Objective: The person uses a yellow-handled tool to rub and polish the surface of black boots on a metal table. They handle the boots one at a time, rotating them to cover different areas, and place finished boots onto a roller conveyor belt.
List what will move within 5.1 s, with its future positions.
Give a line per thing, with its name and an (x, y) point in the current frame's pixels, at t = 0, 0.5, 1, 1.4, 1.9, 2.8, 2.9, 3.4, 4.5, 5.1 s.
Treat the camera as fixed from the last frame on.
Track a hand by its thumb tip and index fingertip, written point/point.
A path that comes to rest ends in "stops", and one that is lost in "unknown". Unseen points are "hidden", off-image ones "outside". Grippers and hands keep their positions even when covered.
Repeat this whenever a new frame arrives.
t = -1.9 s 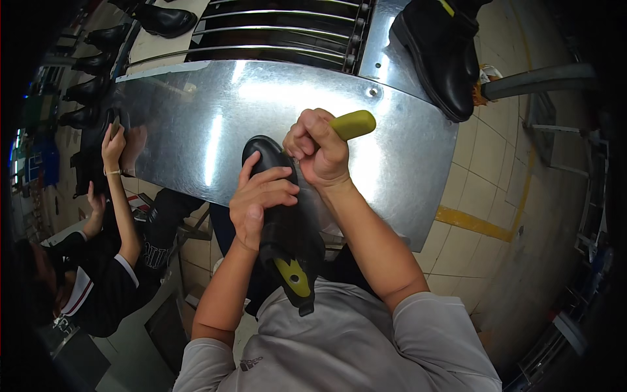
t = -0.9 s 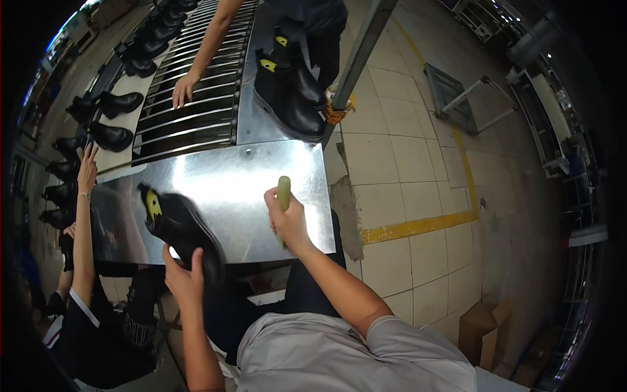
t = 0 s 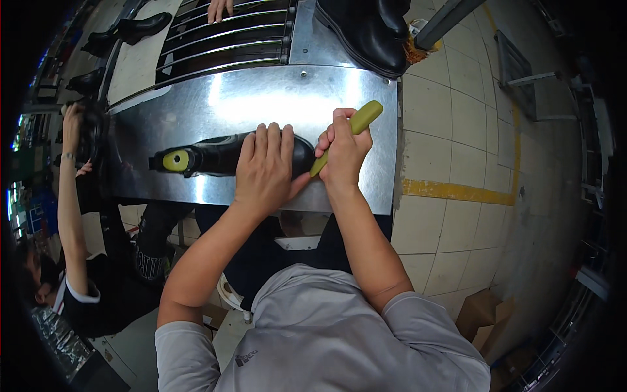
black ankle boot with yellow-green last: (231, 157) (229, 157) (224, 147) (219, 157) (240, 168) (264, 154) (265, 153) (269, 156) stops
yellow-green rubbing tool: (346, 138) (317, 101) (316, 117) (292, 117) (343, 74) (313, 144) (321, 135) (328, 103) (325, 107) (327, 102)
left hand: (305, 173)/(288, 127) (314, 163)/(284, 129) (238, 192)/(224, 166) (157, 147)/(175, 126) (210, 204)/(190, 178) (274, 197)/(240, 173) (273, 203)/(238, 174) (274, 220)/(240, 178) (217, 214)/(204, 208) (82, 174)/(77, 186)
right hand: (338, 111)/(338, 115) (296, 90)/(302, 92) (297, 96)/(301, 99) (269, 103)/(277, 106) (334, 46)/(324, 50) (321, 114)/(307, 124) (319, 103)/(311, 111) (322, 103)/(326, 99) stops

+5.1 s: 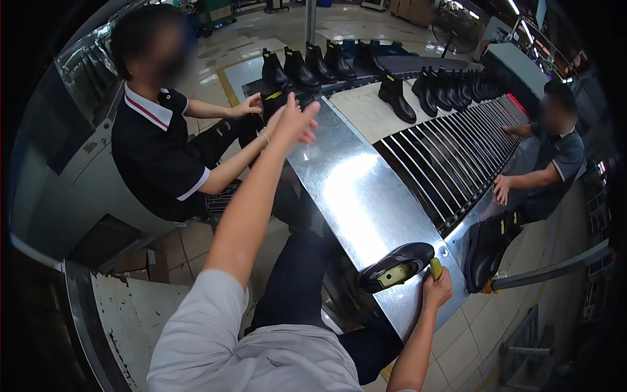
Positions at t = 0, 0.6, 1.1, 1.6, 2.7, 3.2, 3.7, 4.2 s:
left hand: (316, 111)/(288, 99) (351, 281)/(374, 243) (384, 294)/(395, 259) (382, 294)/(393, 259) unknown

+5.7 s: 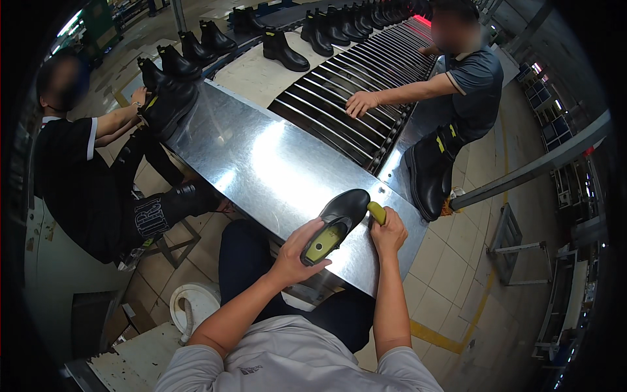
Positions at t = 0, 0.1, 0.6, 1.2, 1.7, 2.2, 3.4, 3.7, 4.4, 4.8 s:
black ankle boot with yellow-green last: hidden hidden hidden hidden hidden (336, 225) (265, 153) stops
yellow-green rubbing tool: (380, 217) (380, 216) (380, 216) (380, 215) (379, 216) (402, 207) (235, 127) (244, 125) (234, 126) (233, 125)
right hand: (378, 218)/(383, 209) (377, 217)/(383, 209) (378, 217)/(383, 210) (377, 217)/(383, 209) (377, 217)/(383, 210) (388, 207)/(396, 206) (331, 84)/(349, 86) (341, 86)/(356, 89) (345, 90)/(350, 91) (343, 89)/(349, 90)

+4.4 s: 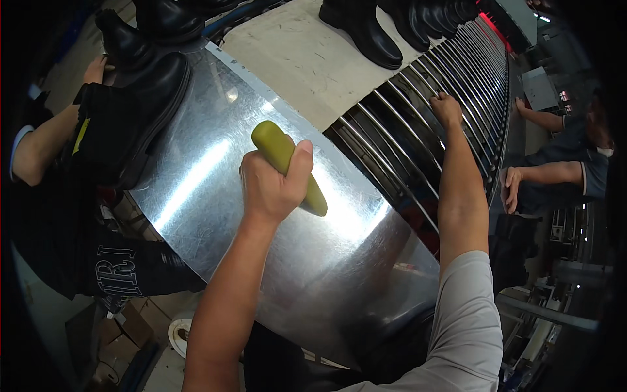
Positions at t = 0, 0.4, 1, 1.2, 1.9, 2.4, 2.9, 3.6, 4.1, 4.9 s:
yellow-green rubbing tool: (289, 168) (284, 165) (286, 163) (285, 163) (284, 161) (287, 159) (289, 158) (294, 160) (287, 159) (293, 154)
left hand: (303, 145)/(290, 175) (298, 140)/(291, 168) (301, 140)/(287, 170) (298, 139)/(286, 169) (299, 137)/(288, 165) (302, 135)/(292, 164) (305, 134)/(293, 161) (304, 137)/(293, 163) (301, 135)/(290, 162) (304, 131)/(293, 157)

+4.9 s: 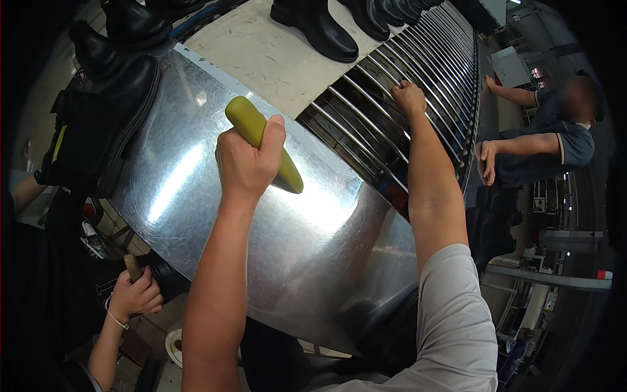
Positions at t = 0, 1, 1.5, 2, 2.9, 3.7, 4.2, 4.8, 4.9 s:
left hand: (273, 120)/(265, 147) (283, 116)/(275, 142) (280, 112)/(272, 139) (279, 112)/(271, 137) (280, 109)/(274, 134) (284, 111)/(277, 133) (284, 115)/(277, 138) (278, 111)/(273, 135) (277, 110)/(271, 134)
right hand: (395, 88)/(398, 88) (396, 90)/(398, 91) (392, 90)/(396, 89) (393, 92)/(396, 93) (390, 95)/(392, 95) (389, 96)/(392, 98) (385, 101)/(389, 102) stops

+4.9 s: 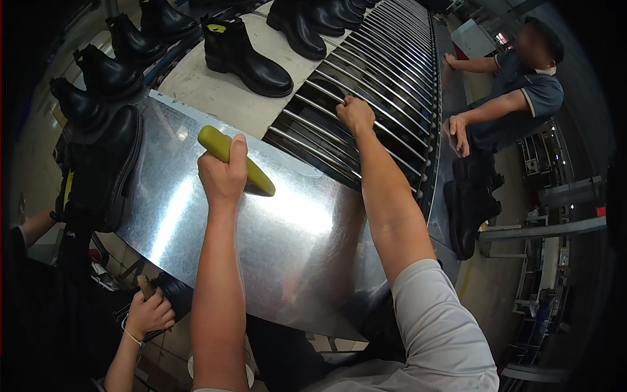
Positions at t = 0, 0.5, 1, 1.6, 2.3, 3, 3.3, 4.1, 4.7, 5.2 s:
yellow-green rubbing tool: (236, 161) (237, 159) (238, 160) (234, 164) (393, 380) (454, 298) (453, 287) stops
left hand: (239, 137)/(240, 157) (239, 135)/(238, 154) (241, 134)/(241, 150) (238, 134)/(237, 155) (399, 385)/(396, 372) (292, 347)/(281, 340) (278, 325)/(255, 310) (266, 308)/(246, 293) stops
right hand: (341, 107)/(345, 107) (340, 108)/(343, 108) (339, 110)/(347, 103) (482, 215)/(481, 205) outside/(403, 362) (446, 299)/(450, 278) (447, 284)/(447, 267) (446, 284)/(445, 269) stops

